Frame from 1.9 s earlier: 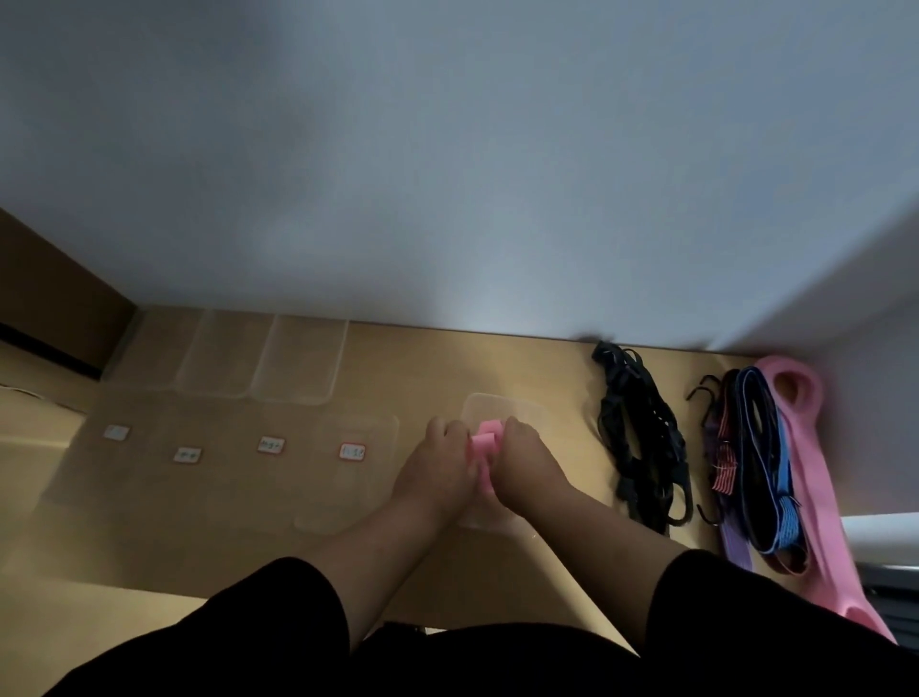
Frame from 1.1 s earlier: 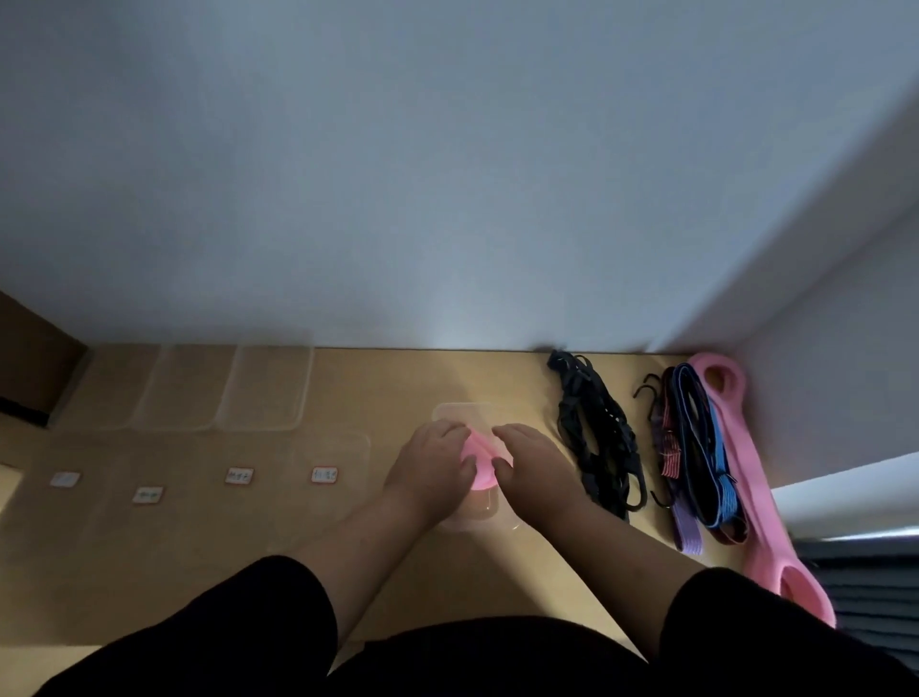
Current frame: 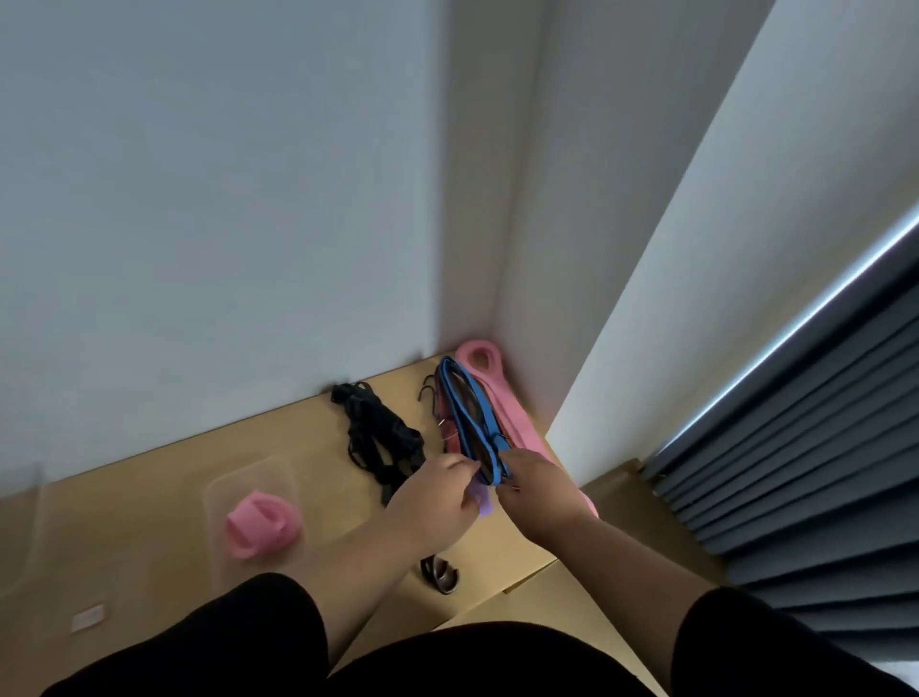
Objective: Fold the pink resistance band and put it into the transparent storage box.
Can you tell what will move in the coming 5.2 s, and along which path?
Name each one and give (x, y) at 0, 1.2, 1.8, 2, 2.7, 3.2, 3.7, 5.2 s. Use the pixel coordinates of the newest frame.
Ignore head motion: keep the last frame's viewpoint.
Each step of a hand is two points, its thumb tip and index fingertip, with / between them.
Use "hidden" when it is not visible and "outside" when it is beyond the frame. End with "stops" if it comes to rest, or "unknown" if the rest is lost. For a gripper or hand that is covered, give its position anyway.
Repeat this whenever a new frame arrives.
pink resistance band: (513, 417) (521, 429) (515, 402) (496, 393) (340, 432) (265, 427) (274, 412) (265, 417)
left hand: (475, 487)/(478, 456) (557, 495)/(557, 481) (537, 419)/(556, 411) (507, 406)/(504, 406) (333, 436)/(342, 432) (230, 395)/(234, 383) (209, 382)/(210, 359) (243, 411)/(254, 408)
right hand: (501, 483)/(496, 491) (579, 502)/(571, 484) (550, 380)/(538, 371) (518, 323)/(508, 308) (269, 305)/(244, 293) (183, 400)/(180, 411) (227, 394)/(207, 382) (185, 363)/(178, 353)

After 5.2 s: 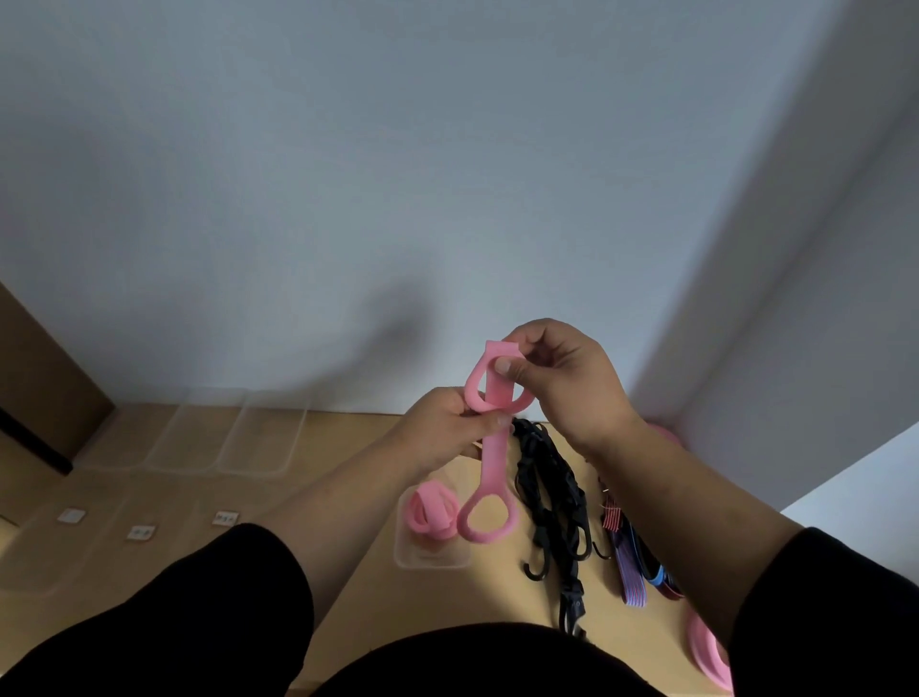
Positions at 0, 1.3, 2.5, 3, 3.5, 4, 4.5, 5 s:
pink resistance band: (495, 424) (498, 429) (495, 462) (479, 456) (460, 439) (416, 440) (411, 473) (438, 525)
left hand: (507, 413)/(507, 414) (498, 407)/(506, 388) (482, 456)/(504, 452) (476, 473)/(485, 482) (446, 450)/(447, 445) (399, 442)/(406, 435) (403, 477)/(412, 455) (435, 523)/(429, 504)
right hand: (500, 364)/(505, 356) (496, 457)/(491, 399) (499, 438)/(506, 447) (484, 454)/(489, 450) (467, 441)/(477, 435) (428, 451)/(427, 439) (430, 470)/(431, 454) (442, 523)/(463, 526)

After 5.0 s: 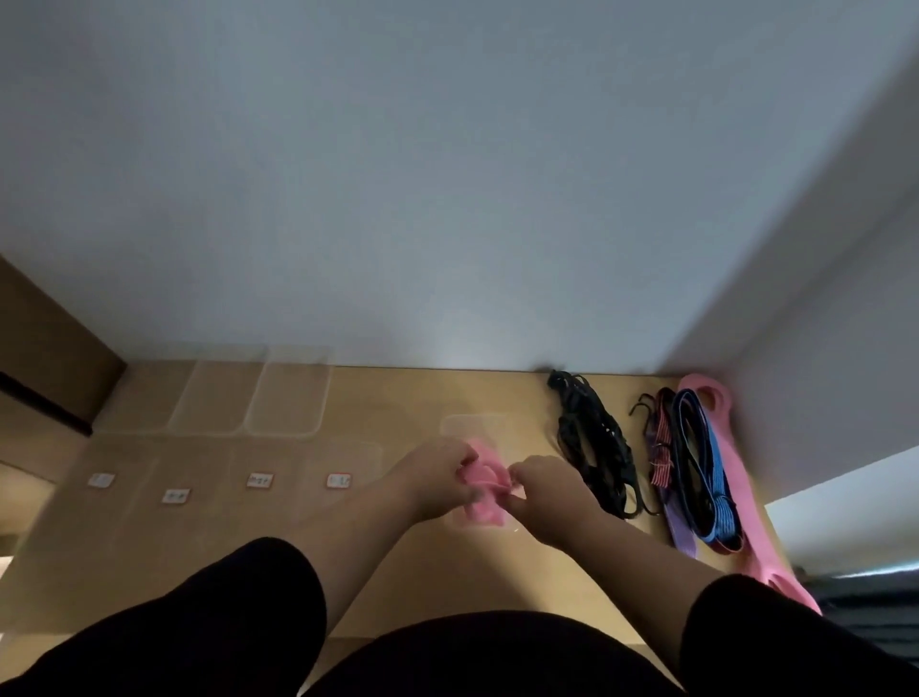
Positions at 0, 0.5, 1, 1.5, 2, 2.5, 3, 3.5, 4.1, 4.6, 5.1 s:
pink resistance band: (744, 496) (744, 496) (744, 496) (744, 496) (744, 496) (744, 496) (744, 496) (760, 503) (773, 501) (767, 436) (753, 435)
left hand: (484, 487)/(475, 466) (475, 492)/(468, 474) (484, 504)/(469, 466) (505, 515)/(490, 444) (563, 528)/(556, 465) (718, 574)/(706, 512) (770, 618)/(776, 607) (779, 626)/(785, 613) (789, 562)/(780, 562) (798, 482)/(810, 448) (792, 411)/(807, 407)
right hand: (492, 487)/(510, 487) (505, 503)/(512, 495) (498, 496)/(510, 470) (507, 516)/(519, 451) (565, 538)/(587, 478) (732, 585)/(734, 528) (823, 647)/(797, 614) (824, 648)/(793, 608) (812, 585)/(797, 557) (844, 430)/(824, 421) (839, 338)/(818, 314)

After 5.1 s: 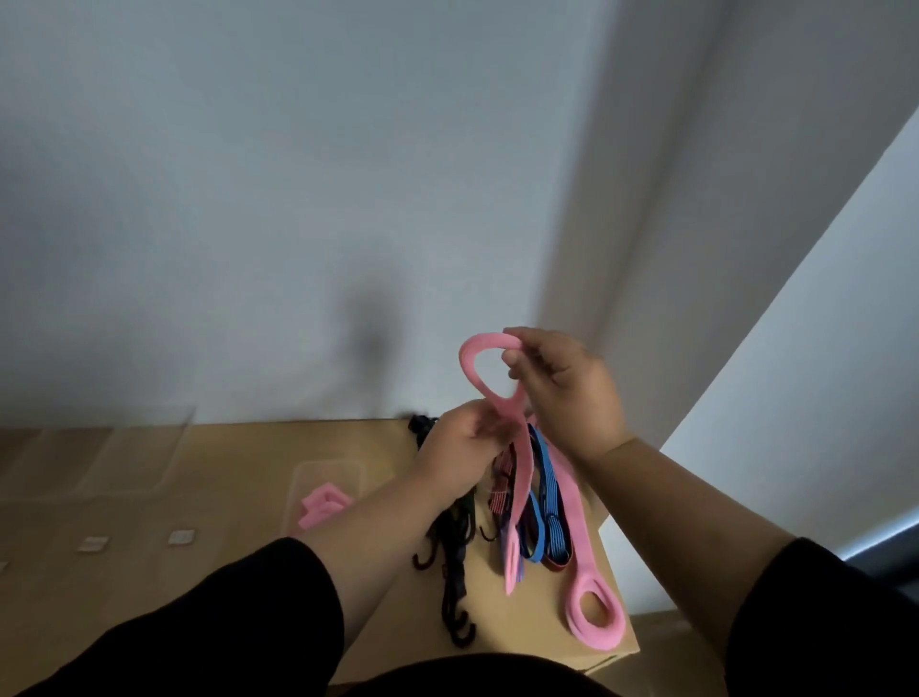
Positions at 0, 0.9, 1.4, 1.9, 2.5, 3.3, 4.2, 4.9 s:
pink resistance band: (520, 446) (340, 425) (301, 416) (283, 411) (309, 406) (336, 410) (340, 389) (327, 407)
left hand: (520, 417)/(529, 413) (309, 378)/(309, 373) (251, 361)/(234, 337) (214, 340)/(220, 314) (291, 361)/(295, 367) (282, 373)/(326, 401) (304, 421)/(315, 446) (308, 418)/(316, 375)
right hand: (512, 352)/(500, 335) (351, 375)/(333, 400) (256, 443)/(251, 435) (229, 456)/(239, 423) (245, 424)/(271, 382) (292, 381)/(294, 358) (310, 356)/(310, 339) (305, 399)/(306, 393)

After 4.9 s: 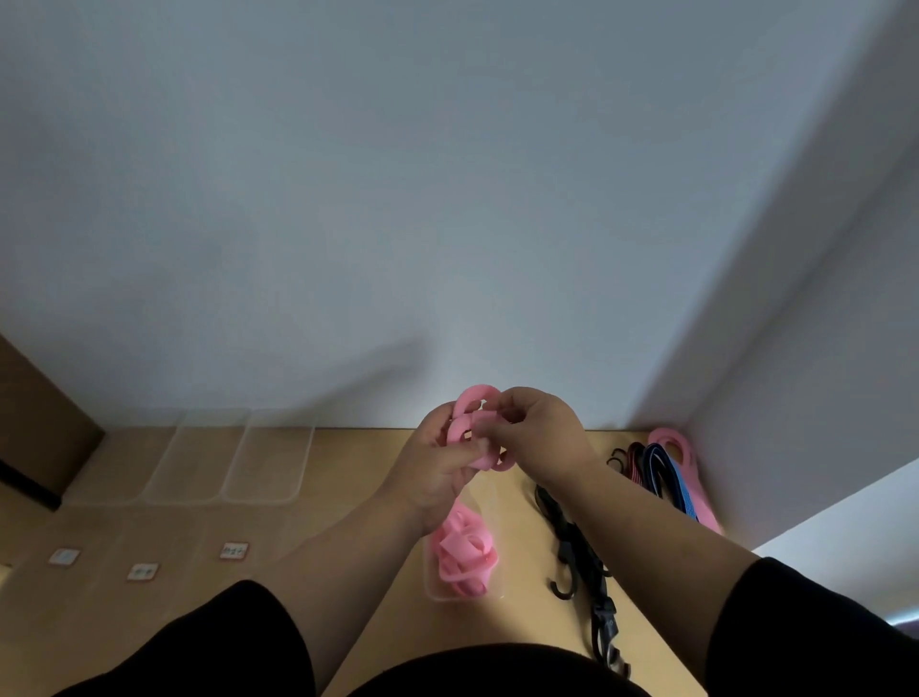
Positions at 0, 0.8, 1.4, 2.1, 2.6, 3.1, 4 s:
pink resistance band: (478, 427) (496, 442) (477, 457) (458, 496) (464, 509) (468, 515) (453, 516)
left hand: (493, 450)/(496, 403) (486, 452)/(493, 427) (448, 452)/(459, 443) (453, 493)/(441, 479) (461, 505)/(464, 490) (461, 544)/(456, 501) (446, 529)/(447, 490)
right hand: (479, 425)/(480, 419) (492, 432)/(504, 431) (489, 446)/(498, 445) (465, 483)/(468, 478) (468, 519)/(468, 485) (465, 555)/(471, 506) (469, 513)/(474, 472)

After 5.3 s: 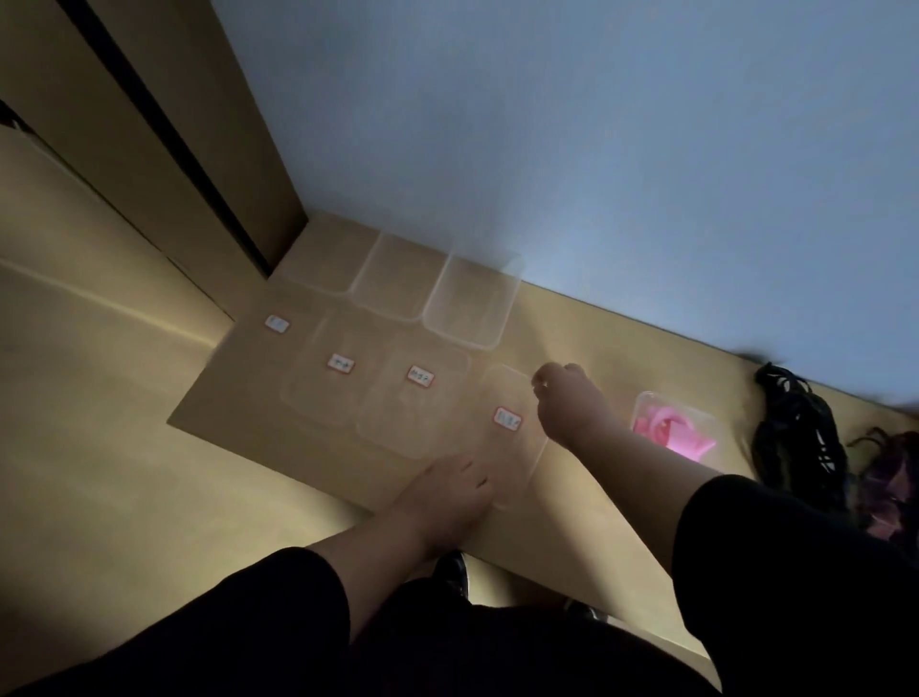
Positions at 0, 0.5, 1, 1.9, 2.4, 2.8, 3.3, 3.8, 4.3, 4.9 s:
pink resistance band: (672, 433) (672, 433) (672, 433) (672, 433) hidden hidden hidden hidden (651, 474) (619, 379)
pink resistance band: (653, 421) (653, 421) (653, 421) (653, 421) hidden hidden hidden hidden hidden (632, 350)
transparent storage box: (675, 434) (675, 434) (675, 434) (675, 434) (675, 434) (675, 434) (675, 434) (677, 479) (660, 467) (618, 380)
transparent lid with label: (500, 437) (608, 427) (687, 462) (688, 463) (672, 466) (662, 467) (659, 473) (661, 471) (641, 463) (609, 375)
left hand: (459, 523)/(470, 512) (567, 509)/(569, 502) (661, 547)/(689, 536) (685, 525)/(686, 519) (666, 537)/(683, 513) (657, 532)/(665, 516) (647, 541)/(662, 524) (662, 556)/(682, 536) (668, 504)/(635, 455) (632, 398)/(600, 355)
right hand: (545, 389)/(537, 381) (667, 372)/(647, 368) (716, 407)/(715, 390) (671, 403)/(674, 366) (644, 422)/(653, 377) (640, 428)/(643, 382) (631, 440)/(633, 387) (636, 432)/(626, 387) (651, 428)/(646, 384) (639, 389)/(642, 390)

